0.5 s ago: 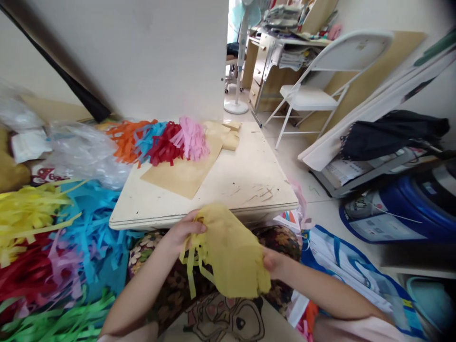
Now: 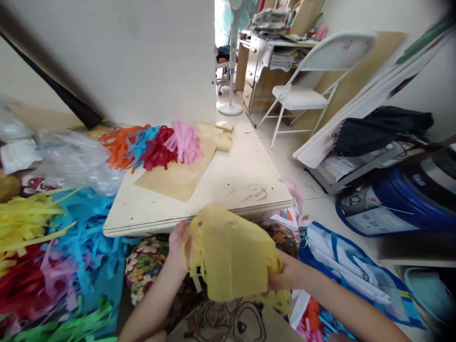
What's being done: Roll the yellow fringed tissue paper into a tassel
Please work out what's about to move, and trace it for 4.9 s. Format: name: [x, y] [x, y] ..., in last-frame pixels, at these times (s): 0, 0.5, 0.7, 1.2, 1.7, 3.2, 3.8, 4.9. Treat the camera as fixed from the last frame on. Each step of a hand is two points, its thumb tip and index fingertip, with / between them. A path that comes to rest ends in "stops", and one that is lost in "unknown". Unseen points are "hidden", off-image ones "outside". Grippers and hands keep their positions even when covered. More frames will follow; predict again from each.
yellow fringed tissue paper: [231, 253] [254, 268] [243, 245] [229, 195] [226, 186] [228, 187] [228, 191] [237, 196]
right hand: [265, 292]/[251, 278] [278, 235]/[267, 231] [281, 218]/[271, 217] [275, 201]/[276, 200] [282, 191]/[274, 182] [239, 223]/[230, 199] [233, 201]/[233, 205] [298, 189]/[292, 186]

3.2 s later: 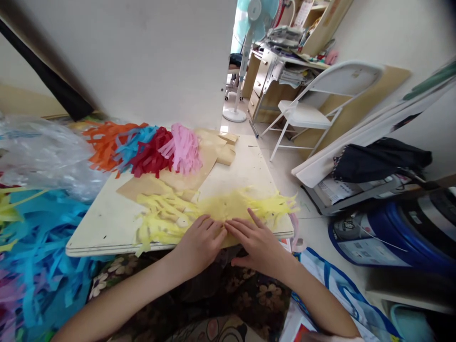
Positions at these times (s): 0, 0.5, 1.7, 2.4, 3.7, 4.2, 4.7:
yellow fringed tissue paper: [224, 209] [223, 216] [232, 220] [227, 226] stops
left hand: [219, 240]/[225, 233] [221, 226]/[214, 238] [217, 211]/[207, 219] [218, 215]/[210, 225] [214, 209]/[198, 220] [215, 205]/[209, 205] [219, 214]/[217, 220]
right hand: [231, 255]/[224, 225] [228, 228]/[227, 231] [300, 221]/[293, 215] [240, 218]/[242, 221] [248, 223]/[255, 224] [247, 218]/[248, 218] [232, 218]/[238, 223]

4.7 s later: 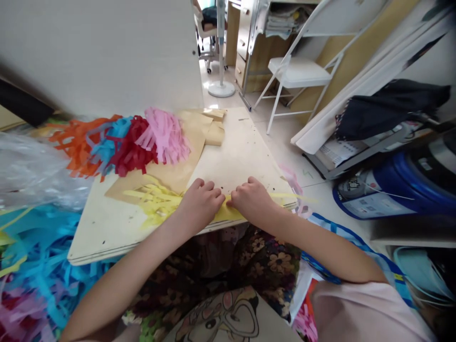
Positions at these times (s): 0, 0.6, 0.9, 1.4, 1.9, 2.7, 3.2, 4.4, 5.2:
yellow fringed tissue paper: [226, 209] [227, 197] [228, 193] [232, 191] [231, 192] [228, 194] [220, 194] [227, 208] [233, 207]
left hand: [217, 199]/[216, 205] [222, 202]/[216, 201] [224, 200]/[216, 198] [222, 201]/[216, 194] [210, 200]/[213, 200] [213, 206]/[212, 207] [255, 225]/[240, 190] [216, 208]/[212, 216] [215, 203]/[207, 212]
right hand: [231, 200]/[238, 204] [232, 197]/[245, 195] [238, 195]/[246, 190] [248, 194]/[250, 193] [250, 197]/[249, 197] [231, 223]/[238, 182] [241, 217]/[239, 182] [238, 207]/[240, 212] [251, 199]/[258, 203]

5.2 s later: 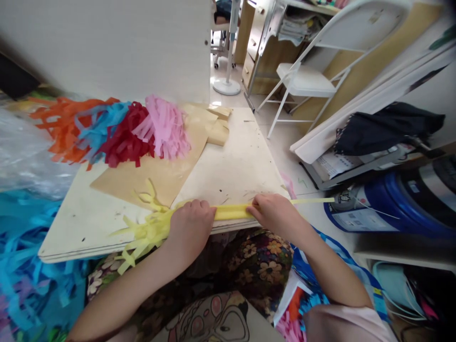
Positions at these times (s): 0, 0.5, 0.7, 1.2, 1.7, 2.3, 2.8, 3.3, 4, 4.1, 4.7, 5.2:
yellow fringed tissue paper: [230, 212] [230, 212] [232, 212] [227, 213] [227, 213] [238, 214] [229, 223] [221, 208] [227, 207] [227, 207] stops
left hand: [212, 207]/[202, 215] [210, 208]/[204, 214] [218, 208]/[217, 210] [225, 246]/[221, 215] [231, 274]/[223, 215] [245, 243]/[238, 215] [217, 231]/[223, 229] [215, 215]/[215, 216] [214, 204]/[201, 208] [214, 204]/[202, 207] [213, 200]/[202, 205] [216, 201]/[216, 207]
right hand: [249, 206]/[256, 210] [248, 204]/[256, 208] [246, 202]/[246, 203] [227, 230]/[220, 205] [213, 238]/[223, 204] [240, 231]/[252, 203] [238, 229]/[237, 229] [228, 214]/[230, 217] [242, 207]/[247, 211] [243, 206]/[247, 210] [243, 205]/[250, 208] [242, 204]/[244, 207]

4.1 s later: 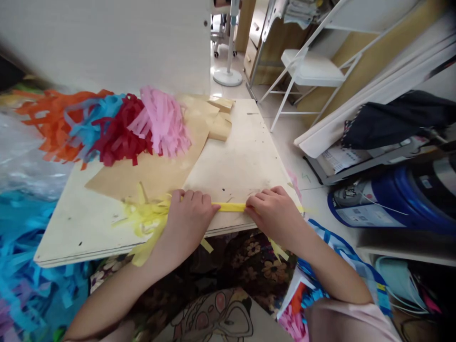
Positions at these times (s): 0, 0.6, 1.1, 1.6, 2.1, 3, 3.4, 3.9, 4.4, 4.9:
yellow fringed tissue paper: [231, 207] [231, 206] [234, 206] [219, 209] [231, 214] [231, 221] [232, 219] [230, 218] [224, 215] [223, 222]
left hand: [217, 204]/[204, 208] [215, 200]/[204, 205] [219, 202]/[219, 208] [218, 229]/[219, 212] [223, 233]/[228, 218] [217, 222]/[210, 223] [215, 222]/[205, 227] [216, 216]/[205, 222] [216, 220]/[215, 221] [214, 230]/[217, 224]
right hand: [248, 206]/[252, 210] [247, 205]/[255, 208] [247, 204]/[248, 207] [232, 218]/[226, 200] [240, 232]/[247, 207] [249, 220]/[249, 221] [248, 215]/[252, 215] [247, 214]/[251, 215] [236, 218]/[236, 218] [238, 230]/[233, 214]

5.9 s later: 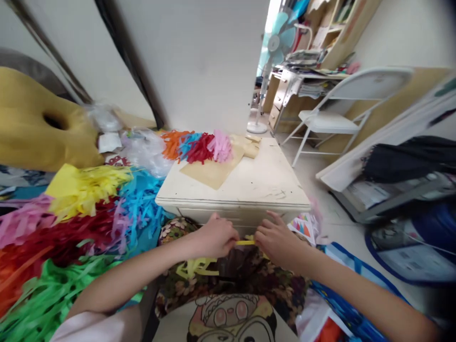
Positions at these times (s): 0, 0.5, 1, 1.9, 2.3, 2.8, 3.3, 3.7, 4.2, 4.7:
yellow fringed tissue paper: [244, 242] [248, 249] [241, 250] [240, 249] [240, 252] [236, 255] [239, 254] [237, 253] [253, 259] [260, 265]
left hand: [233, 241]/[235, 249] [243, 252]/[256, 254] [246, 220]/[244, 220] [239, 218]/[241, 216] [225, 259]/[233, 259] [239, 232]/[241, 223] [240, 231]/[237, 226] [240, 231]/[235, 228] [236, 217]/[240, 228] [234, 239]/[234, 244]
right hand: [260, 242]/[261, 246] [260, 254]/[264, 256] [248, 229]/[246, 230] [241, 225]/[241, 226] [255, 250]/[256, 248] [242, 235]/[241, 234] [239, 235]/[239, 234] [236, 235]/[239, 240] [244, 238]/[248, 241] [246, 247]/[243, 250]

